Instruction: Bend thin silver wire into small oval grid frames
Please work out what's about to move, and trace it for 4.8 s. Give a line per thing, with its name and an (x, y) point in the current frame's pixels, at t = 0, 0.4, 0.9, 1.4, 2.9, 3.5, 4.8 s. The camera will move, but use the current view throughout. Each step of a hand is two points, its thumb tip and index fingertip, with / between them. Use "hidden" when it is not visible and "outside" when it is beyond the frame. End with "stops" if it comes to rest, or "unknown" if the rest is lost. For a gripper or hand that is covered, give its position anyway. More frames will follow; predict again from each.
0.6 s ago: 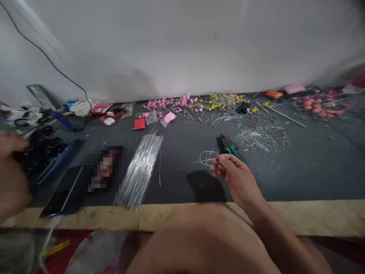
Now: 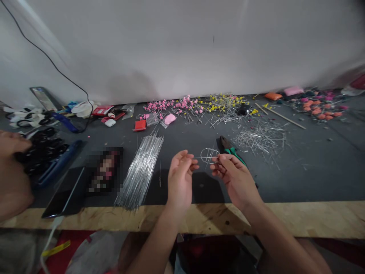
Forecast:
left hand: (190, 158)/(187, 152) (199, 161)/(197, 155) (201, 163)/(196, 157) (198, 161)/(194, 158) (197, 164)/(195, 157) (199, 165)/(197, 162) (199, 164)/(197, 160)
right hand: (222, 155)/(219, 159) (215, 159)/(213, 163) (216, 159)/(213, 162) (217, 158)/(214, 162) (216, 163)/(214, 165) stops

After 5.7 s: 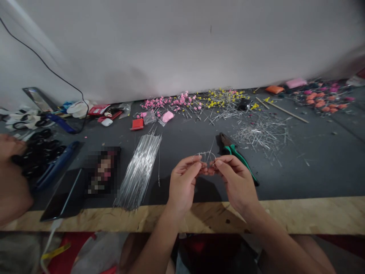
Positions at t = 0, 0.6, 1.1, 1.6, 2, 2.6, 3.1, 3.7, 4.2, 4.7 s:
small oval silver wire grid frame: (206, 158) (206, 159) (206, 158) (204, 158) (206, 159) (205, 158) (204, 157) (205, 158) (208, 161) (202, 167)
left hand: (201, 163)/(200, 158) (201, 164)/(200, 159) (201, 164)/(200, 159) (201, 164)/(198, 159) (204, 164)/(202, 160) (199, 164)/(198, 160) (198, 164)/(197, 160) (199, 164)/(198, 160) (202, 167)/(202, 164) (197, 170)/(198, 165)
right hand: (217, 160)/(217, 163) (216, 160)/(217, 163) (216, 160)/(216, 163) (215, 161)/(215, 164) (213, 161)/(213, 166) (214, 159)/(213, 164) (212, 160)/(211, 163) (211, 161)/(213, 162) (216, 163)/(219, 165) (214, 176)/(204, 176)

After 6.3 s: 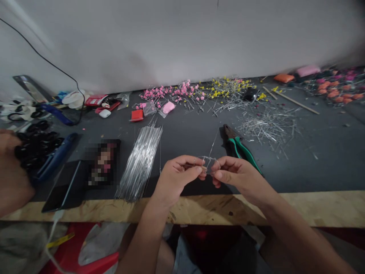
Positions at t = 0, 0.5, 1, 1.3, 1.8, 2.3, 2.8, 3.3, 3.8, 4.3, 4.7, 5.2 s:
small oval silver wire grid frame: (208, 165) (209, 165) (208, 158) (211, 156) (214, 146) (214, 144) (210, 146) (210, 147) (209, 147) (206, 147) (210, 150) (215, 152)
left hand: (202, 168)/(203, 163) (202, 169)/(204, 165) (204, 163)/(203, 158) (207, 160)/(206, 155) (210, 150)/(209, 146) (211, 149)/(209, 145) (205, 151)/(206, 148) (206, 153)/(207, 151) (211, 152)/(211, 150) (205, 151)/(206, 150) (205, 151)/(205, 149) (209, 154)/(209, 150)
right hand: (213, 174)/(215, 173) (211, 174)/(215, 178) (212, 165)/(212, 165) (215, 161)/(215, 165) (218, 153)/(218, 151) (224, 148)/(221, 150) (219, 150)/(218, 154) (218, 152)/(218, 156) (218, 152)/(216, 153) (215, 154)/(212, 154) (216, 154)/(214, 152) (225, 146)/(219, 146)

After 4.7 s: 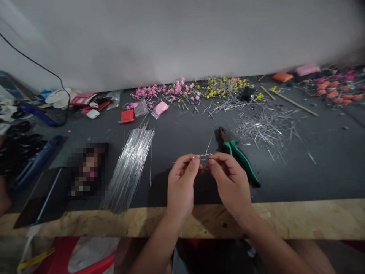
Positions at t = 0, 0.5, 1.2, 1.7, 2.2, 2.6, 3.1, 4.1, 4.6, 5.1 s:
small oval silver wire grid frame: (203, 158) (208, 161) (204, 160) (205, 161) (206, 162) (205, 162) (203, 164) (199, 160) (209, 154) (210, 155)
left hand: (197, 159)/(198, 158) (201, 164)/(201, 159) (198, 167)/(203, 158) (199, 167)/(208, 157) (199, 168)/(208, 159) (198, 168)/(208, 160) (193, 168)/(203, 163) (192, 158)/(193, 154) (200, 155)/(196, 149) (200, 158)/(197, 153)
right hand: (210, 162)/(208, 160) (219, 154)/(213, 153) (212, 160)/(210, 158) (208, 161)/(207, 159) (209, 162)/(207, 160) (209, 163)/(207, 161) (207, 164)/(206, 162) (210, 166)/(207, 160) (220, 161)/(226, 158) (216, 163)/(218, 160)

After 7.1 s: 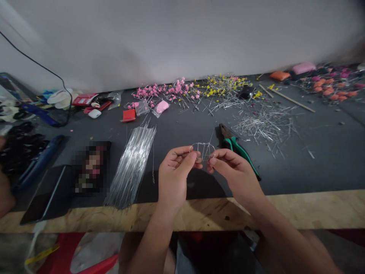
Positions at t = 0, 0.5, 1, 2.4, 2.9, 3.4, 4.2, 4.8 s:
small oval silver wire grid frame: (204, 151) (202, 152) (201, 152) (200, 154) (196, 157) (195, 159) (199, 155) (201, 157)
left hand: (195, 153)/(192, 149) (196, 154)/(191, 150) (194, 154)/(190, 150) (197, 159)/(194, 151) (195, 159)/(191, 152) (193, 159)/(189, 154) (197, 157)/(193, 151) (199, 161)/(196, 153)
right hand: (209, 159)/(211, 159) (207, 159)/(207, 161) (211, 157)/(211, 156) (206, 160)/(208, 156) (202, 163)/(202, 166) (202, 163)/(203, 168) (205, 155)/(208, 152) (205, 159)/(205, 160)

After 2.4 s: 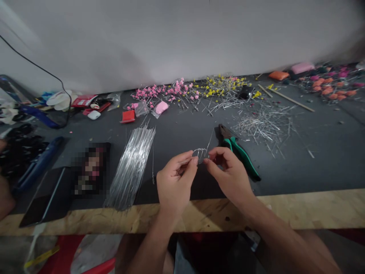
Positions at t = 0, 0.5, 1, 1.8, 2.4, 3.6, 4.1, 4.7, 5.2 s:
small oval silver wire grid frame: (200, 155) (196, 157) (195, 159) (198, 156) (201, 158) (203, 162) (197, 160) (199, 159) (200, 161)
right hand: (206, 161)/(208, 157) (202, 163)/(202, 166) (202, 164)/(203, 169) (205, 156)/(208, 153) (205, 160)/(205, 160) (207, 165)/(208, 165) (206, 158)/(202, 163) (205, 167)/(203, 170) (203, 165)/(213, 179)

